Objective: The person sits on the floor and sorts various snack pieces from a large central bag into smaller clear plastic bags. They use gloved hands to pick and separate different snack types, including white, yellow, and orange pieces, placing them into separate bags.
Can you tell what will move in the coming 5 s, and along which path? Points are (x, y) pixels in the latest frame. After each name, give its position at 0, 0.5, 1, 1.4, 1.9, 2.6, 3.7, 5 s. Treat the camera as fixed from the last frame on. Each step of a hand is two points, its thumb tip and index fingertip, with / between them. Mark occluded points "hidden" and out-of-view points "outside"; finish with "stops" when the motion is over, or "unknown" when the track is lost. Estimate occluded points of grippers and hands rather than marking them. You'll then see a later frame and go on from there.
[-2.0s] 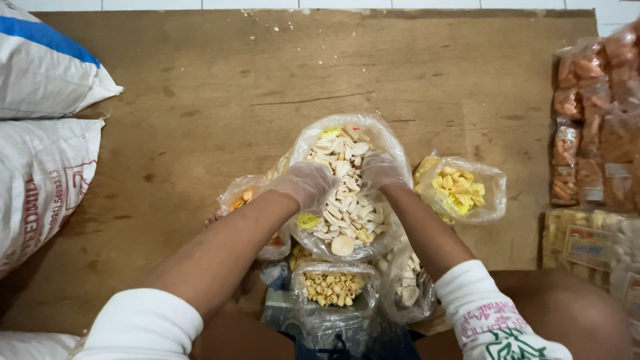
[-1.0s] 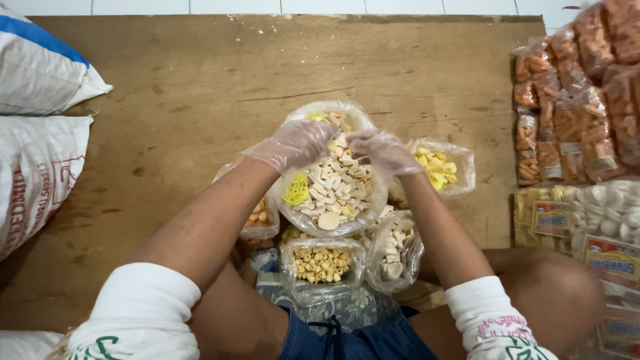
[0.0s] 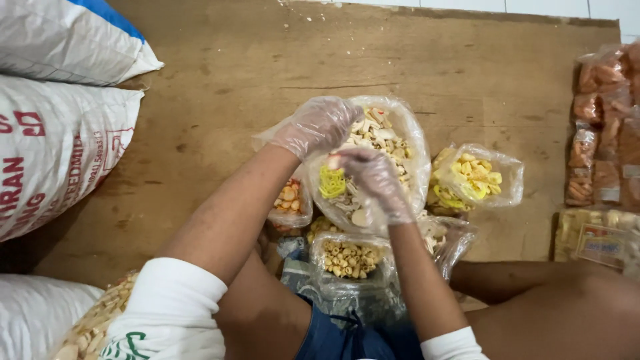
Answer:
left hand: (349, 124)/(349, 124) (357, 154)/(354, 138) (350, 158)/(351, 141) (341, 141)/(362, 138) (371, 140)/(367, 147) (354, 149)/(352, 151) (428, 135)/(416, 127) (334, 150)/(338, 157)
right hand: (336, 162)/(337, 153) (370, 142)/(359, 145) (504, 158)/(507, 151) (399, 155)/(396, 149) (371, 161)/(370, 161) (370, 161)/(371, 164) (464, 123)/(455, 117) (391, 134)/(397, 136)

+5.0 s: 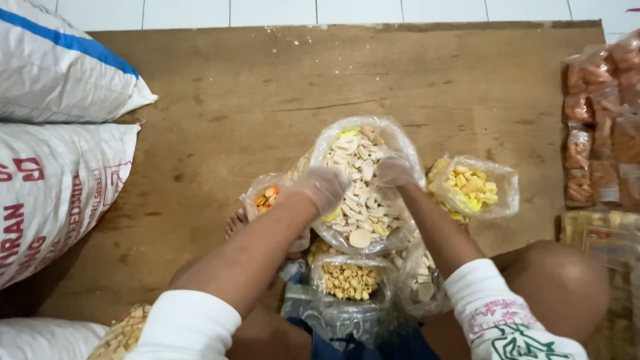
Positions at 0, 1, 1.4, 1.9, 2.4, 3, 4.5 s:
pale yellow chip: hidden hidden (350, 151) (350, 151) (357, 152) (450, 180) hidden
left hand: (337, 182)/(341, 188) (337, 156)/(341, 146) (334, 147)/(334, 156) (325, 147)/(329, 152) (326, 143)/(326, 150) (327, 149)/(327, 160) (332, 153)/(331, 164)
right hand: (392, 153)/(398, 155) (353, 155)/(350, 142) (385, 136)/(376, 128) (358, 154)/(353, 144) (354, 167)/(356, 154) (442, 198)/(430, 176) (399, 145)/(404, 150)

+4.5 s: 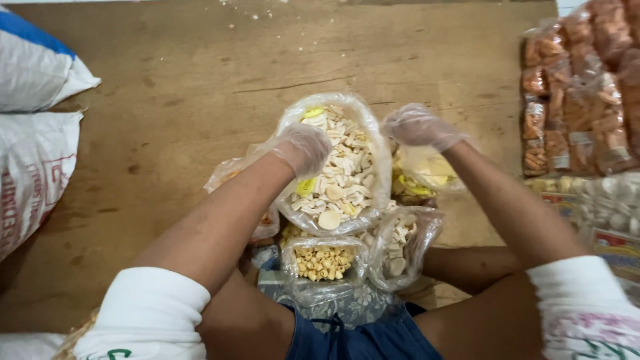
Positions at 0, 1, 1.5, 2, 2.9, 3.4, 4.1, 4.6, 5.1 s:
left hand: (316, 147)/(316, 158) (307, 139)/(308, 147) (307, 143)/(307, 151) (366, 125)/(360, 119) (321, 153)/(318, 152) (316, 167)/(316, 176) (309, 169)/(309, 184) (312, 175)/(310, 183) (310, 166)/(312, 176)
right hand: (384, 135)/(388, 139) (331, 148)/(328, 152) (322, 150)/(329, 157) (362, 114)/(367, 128) (470, 151)/(462, 141) (437, 140)/(432, 128) (423, 151)/(424, 144) (360, 160)/(358, 156) (351, 164)/(350, 157)

